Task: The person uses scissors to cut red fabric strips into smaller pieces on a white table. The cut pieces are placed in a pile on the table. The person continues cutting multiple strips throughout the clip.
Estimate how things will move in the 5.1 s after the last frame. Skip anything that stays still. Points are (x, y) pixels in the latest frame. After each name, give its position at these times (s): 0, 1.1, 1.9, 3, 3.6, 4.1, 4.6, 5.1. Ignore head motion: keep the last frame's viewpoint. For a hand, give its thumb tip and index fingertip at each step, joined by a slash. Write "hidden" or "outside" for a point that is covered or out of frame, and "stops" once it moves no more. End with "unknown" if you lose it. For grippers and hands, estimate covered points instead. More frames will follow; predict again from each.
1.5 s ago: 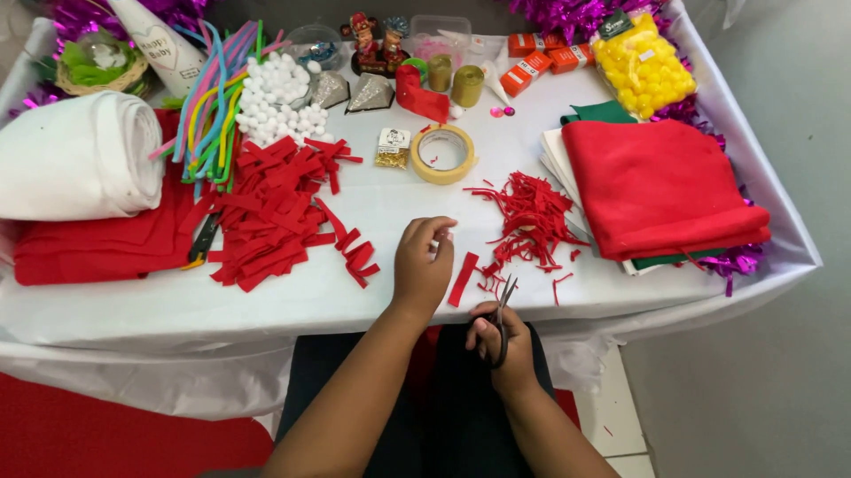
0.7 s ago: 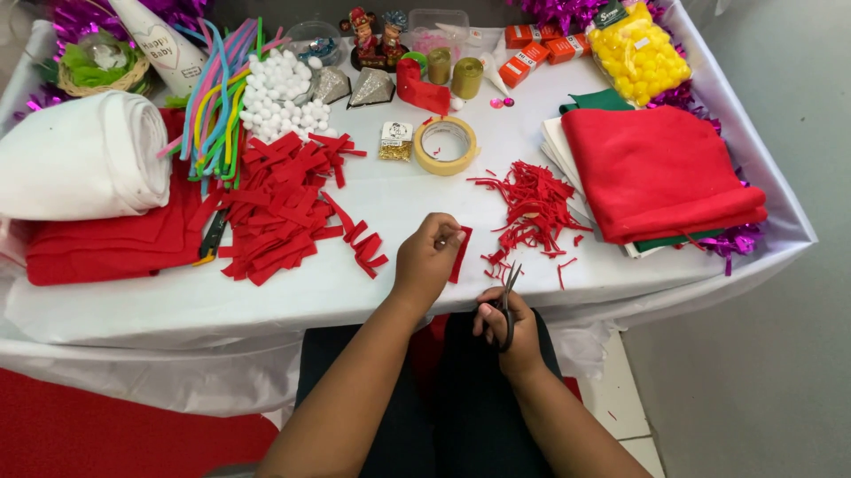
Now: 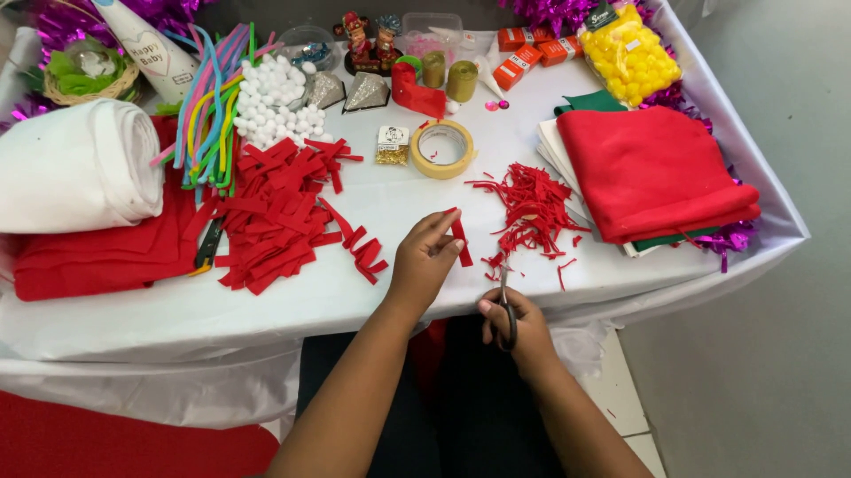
black-handled scissors: (505, 308) (493, 305) (490, 305) (523, 263) (513, 268) (508, 274) (501, 312) (489, 308)
red fabric strip: (460, 240) (465, 239) (467, 241) (478, 270) (474, 258) (468, 255) (461, 238) (466, 239)
left hand: (456, 241)/(455, 209) (468, 265)/(460, 207) (472, 268)/(464, 210) (483, 278)/(485, 219) (474, 259)/(464, 237) (467, 254)/(460, 251) (471, 263)/(472, 231) (472, 267)/(476, 231)
right hand: (478, 302)/(480, 302) (465, 310)/(472, 312) (462, 308)/(472, 310) (494, 268)/(506, 247) (481, 276)/(496, 258) (471, 279)/(487, 263) (472, 319)/(480, 315) (462, 313)/(472, 317)

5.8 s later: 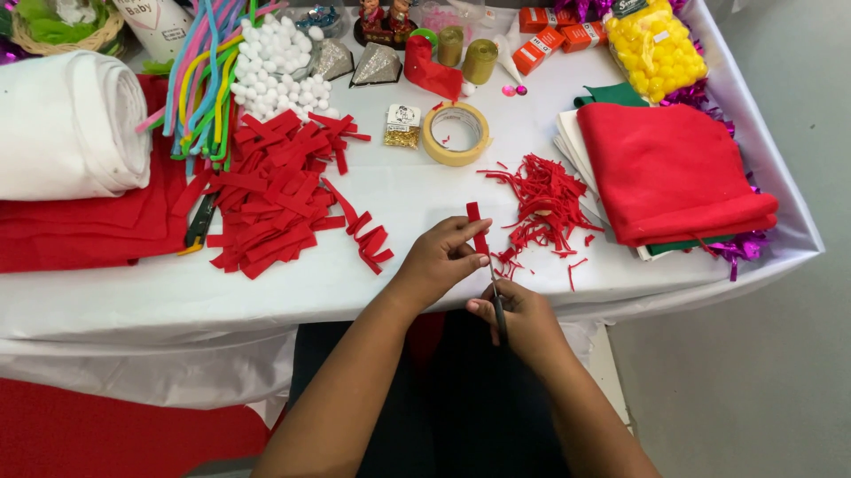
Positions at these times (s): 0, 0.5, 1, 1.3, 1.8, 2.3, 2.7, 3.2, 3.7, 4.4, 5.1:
black-handled scissors: (497, 301) (509, 304) (520, 308) (504, 283) (523, 247) (515, 247) (520, 248) (537, 244) (549, 247) (520, 295) (541, 287)
red fabric strip: (477, 231) (473, 232) (477, 241) (485, 237) (482, 236) (482, 237) (479, 239) (492, 248) (492, 245) (495, 252) (493, 240)
left hand: (484, 259)/(487, 218) (471, 243)/(473, 206) (470, 248)/(458, 190) (475, 253)/(473, 199) (471, 243)/(472, 201) (473, 241)/(474, 202) (473, 239)/(471, 198) (489, 258)/(482, 199) (482, 251)/(486, 236) (482, 254)/(498, 245) (484, 252)/(491, 226)
right hand: (469, 303)/(478, 306) (478, 301)/(482, 300) (495, 286)/(509, 278) (485, 261)/(487, 249) (487, 242)/(505, 227) (486, 243)/(501, 229) (491, 244)/(510, 225) (499, 246)/(529, 204) (505, 250)/(521, 222) (491, 303)/(500, 301) (508, 292)/(513, 284)

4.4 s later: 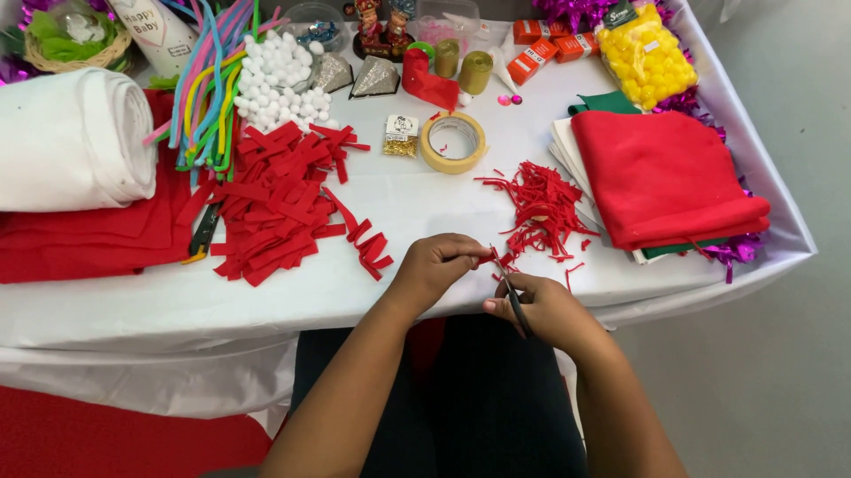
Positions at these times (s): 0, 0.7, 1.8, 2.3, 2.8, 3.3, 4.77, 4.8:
black-handled scissors: (513, 297) (534, 289) (534, 355) (535, 358) (534, 357) (536, 352) (542, 341) (543, 341)
bunch of folded red fabric pieces: (371, 250) (371, 250) (371, 250) (359, 245) (388, 179) stops
left hand: (475, 257)/(490, 249) (477, 256)/(484, 230) (363, 240)/(381, 223) (358, 268)/(374, 241) (368, 186)/(396, 155) (305, 197)/(319, 161) (299, 171)/(295, 162) (306, 171)/(302, 162)
right hand: (484, 306)/(494, 304) (502, 295)/(507, 287) (495, 384)/(515, 324) (499, 375)/(512, 333) (500, 371)/(512, 333) (501, 369)/(514, 328) (520, 348)/(519, 329) (520, 349)/(519, 329)

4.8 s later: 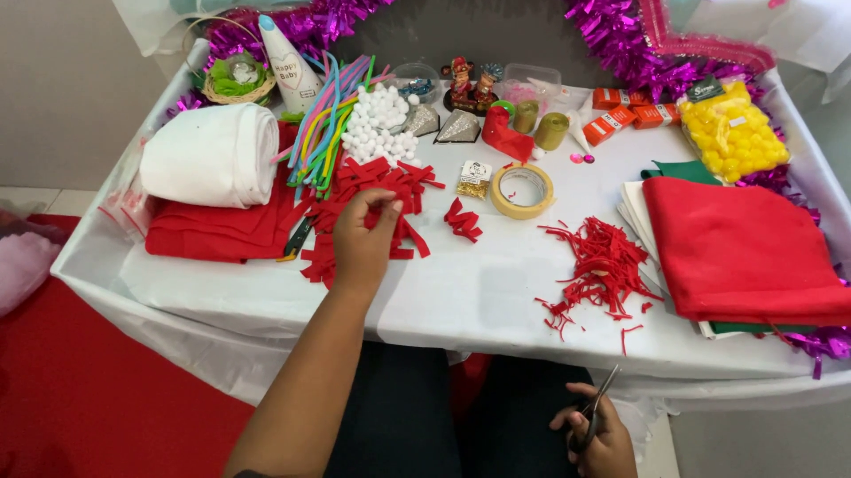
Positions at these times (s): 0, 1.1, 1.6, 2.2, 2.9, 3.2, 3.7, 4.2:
black-handled scissors: (594, 405) (594, 402) (592, 404) (579, 413) (575, 400) (568, 409) (548, 360) (546, 357)
red fabric strip: hidden (443, 267) (435, 258) (522, 265) (538, 274) (536, 276) (529, 279) (536, 285)
left hand: (396, 204)/(394, 196) (415, 274)/(422, 247) (430, 270)/(416, 214) (516, 269)/(530, 260) (537, 284)/(535, 252) (537, 292)/(534, 253) (528, 304)/(524, 252) (536, 312)/(532, 258)
right hand: (569, 408)/(571, 388) (571, 402)/(568, 384) (570, 406)/(568, 380) (556, 415)/(568, 378) (553, 403)/(572, 376) (549, 413)/(565, 380) (530, 360)/(537, 346) (527, 358)/(534, 343)

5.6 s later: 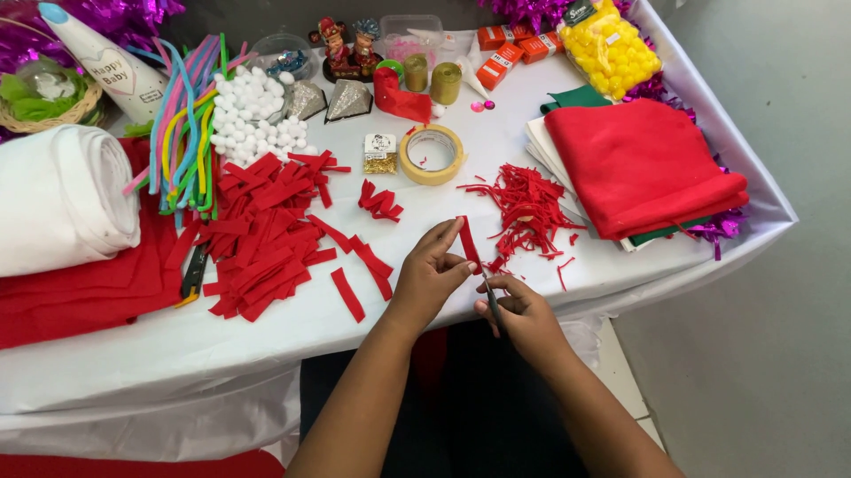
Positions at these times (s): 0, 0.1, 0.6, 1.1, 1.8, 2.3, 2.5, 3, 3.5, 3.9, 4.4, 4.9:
black-handled scissors: (491, 297) (490, 297) (511, 293) (507, 303) (491, 311) (486, 316) (485, 315) (481, 306) (465, 295) (467, 289) (468, 290) (487, 293)
red fabric strip: (468, 243) (467, 243) (457, 251) (457, 256) (451, 250) (447, 258) (448, 252) (449, 246) stops
left hand: (472, 266)/(459, 214) (471, 265)/(459, 215) (458, 253)/(452, 218) (458, 250)/(462, 238) (447, 244)/(451, 231) (443, 249)/(451, 239) (441, 252)/(450, 240) (451, 250)/(443, 227) (448, 251)/(430, 220) (449, 253)/(428, 219) (449, 254)/(430, 221) (448, 248)/(437, 220)
right hand: (473, 305)/(477, 290) (473, 306)/(477, 290) (497, 297)/(498, 286) (492, 316)/(493, 298) (472, 320)/(477, 298) (467, 322)/(472, 299) (464, 322)/(470, 300) (463, 320)/(469, 298) (446, 303)/(452, 293) (449, 297)/(454, 286) (450, 296)/(454, 284) (471, 300)/(473, 290)

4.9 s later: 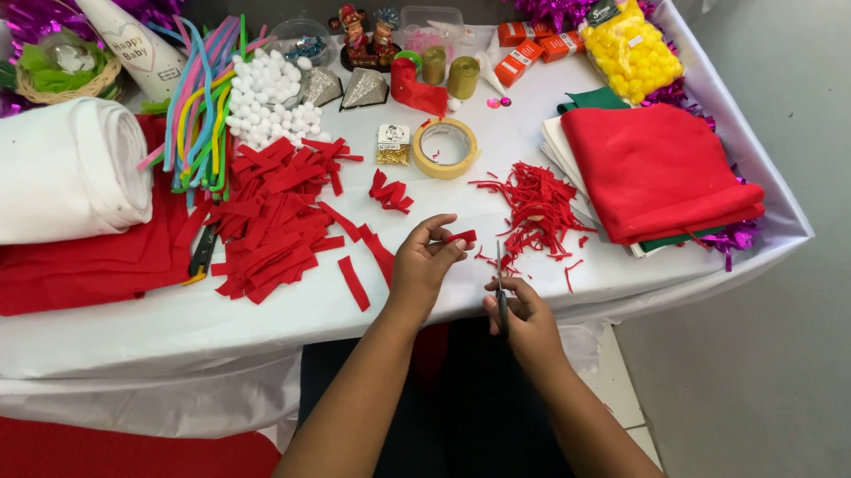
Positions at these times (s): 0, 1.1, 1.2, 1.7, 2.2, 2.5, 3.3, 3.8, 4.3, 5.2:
black-handled scissors: (501, 292) (512, 270) (506, 281) (492, 301) (517, 303) (485, 317) (490, 314) (485, 311) (488, 307) (492, 309)
red fabric strip: (461, 238) (482, 261) (479, 264) (472, 288) (470, 251) (467, 242) (461, 237) (451, 232) (455, 221) (457, 230)
left hand: (465, 244)/(456, 215) (473, 253)/(474, 230) (467, 248)/(477, 233) (477, 275)/(487, 259) (465, 254)/(477, 248) (471, 254)/(475, 246) (465, 247)/(467, 233) (453, 240)/(445, 219) (458, 234)/(458, 217) (448, 241)/(447, 210)
right hand: (484, 297)/(487, 288) (486, 270)/(507, 254) (488, 274)/(505, 262) (490, 297)/(478, 292) (490, 314)/(500, 298) (463, 327)/(473, 311) (467, 326)/(477, 309) (463, 329)/(472, 306) (466, 318)/(475, 289) (468, 314)/(477, 282)

